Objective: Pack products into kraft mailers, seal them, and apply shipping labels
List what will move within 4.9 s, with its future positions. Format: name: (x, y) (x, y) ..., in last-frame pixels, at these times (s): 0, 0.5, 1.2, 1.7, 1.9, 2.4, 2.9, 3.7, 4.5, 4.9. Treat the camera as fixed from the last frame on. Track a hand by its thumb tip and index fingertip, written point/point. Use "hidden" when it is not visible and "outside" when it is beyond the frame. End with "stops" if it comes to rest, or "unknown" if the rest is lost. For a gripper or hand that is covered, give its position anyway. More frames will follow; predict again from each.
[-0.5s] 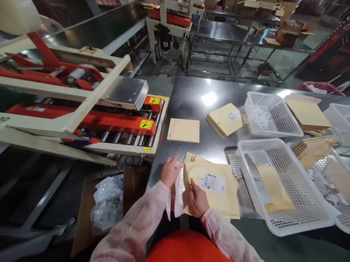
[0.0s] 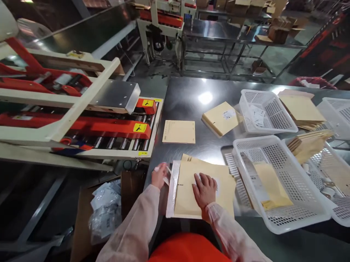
small printed kraft envelope: (179, 132) (179, 132) (179, 132) (179, 132) (181, 135) (168, 142) (162, 167) (173, 187) hidden hidden
labeled kraft bubble mailer: (200, 190) (205, 193) (211, 198) (210, 193) (210, 193) (210, 193) (210, 193) (210, 193) hidden hidden
labeled kraft bubble mailer: (222, 118) (222, 118) (222, 118) (222, 114) (223, 117) (212, 126) (201, 149) (226, 180) (207, 204) (204, 205)
white adhesive liner strips: (166, 175) (153, 195) (161, 192) (157, 187) (154, 184) (149, 179) (121, 213) (144, 223) (145, 198) (154, 175)
left hand: (165, 162)/(165, 165) (178, 182)/(177, 173) (191, 200)/(194, 200) (174, 139)/(167, 139) (173, 143)/(168, 141) (155, 154)/(154, 153) (142, 175)/(142, 175) (161, 197)/(162, 191) (183, 182)/(185, 181) (184, 165)/(184, 167)
right hand: (195, 184)/(195, 175) (193, 189)/(193, 177) (199, 187)/(197, 177) (219, 125)/(217, 122) (217, 129)/(217, 125) (199, 134)/(198, 131) (191, 158)/(184, 151) (198, 183)/(195, 177) (186, 188)/(185, 181) (197, 189)/(200, 177)

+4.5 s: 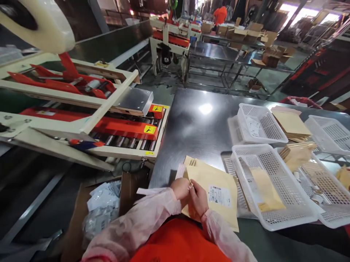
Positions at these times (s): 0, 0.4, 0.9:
white adhesive liner strips: (152, 191) (161, 172) hidden
left hand: (187, 179)/(189, 179) (188, 165)/(187, 166) (165, 159)/(162, 158)
right hand: (190, 184)/(189, 179) (199, 187)/(202, 176) (200, 192)/(202, 180)

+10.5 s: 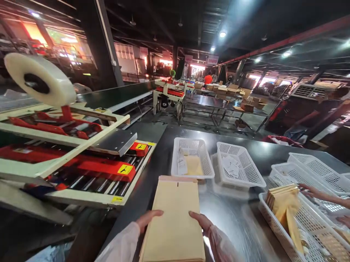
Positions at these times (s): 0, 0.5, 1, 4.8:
stack of blank kraft mailers: (174, 220) (180, 195) stops
strip of white shipping labels: hidden (187, 160) (183, 162) outside

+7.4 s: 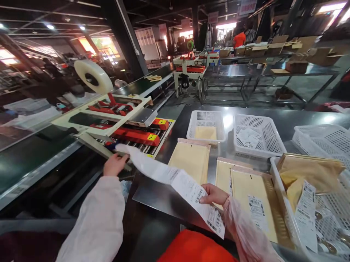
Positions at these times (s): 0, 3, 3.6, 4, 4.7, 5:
strip of white shipping labels: (172, 182) (230, 207) (187, 185) (158, 170) (181, 172) (180, 174)
bunch of labeled kraft mailers: (249, 202) (240, 200) (215, 136) (207, 130) stops
left hand: (123, 148)/(120, 155) (236, 197)/(235, 202) unknown
right hand: (201, 204)/(197, 200) (260, 205)/(266, 208) (227, 127)/(225, 131) (175, 157)/(175, 158) (196, 169)/(201, 170) (189, 167)/(196, 161)

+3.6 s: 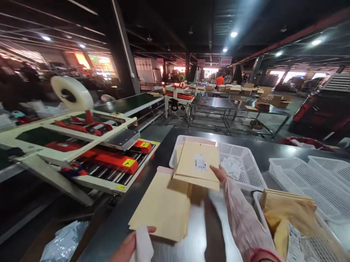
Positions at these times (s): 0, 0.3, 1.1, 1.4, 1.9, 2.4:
strip of white shipping labels: (159, 240) (120, 222) (153, 219) (150, 226) (152, 221) (136, 236)
bunch of labeled kraft mailers: (198, 164) (190, 157) stops
right hand: (209, 159)/(207, 162) (147, 201)/(148, 198) (172, 215)/(179, 215) (163, 215)/(174, 202) (161, 211)/(169, 199) (148, 207)/(152, 194)

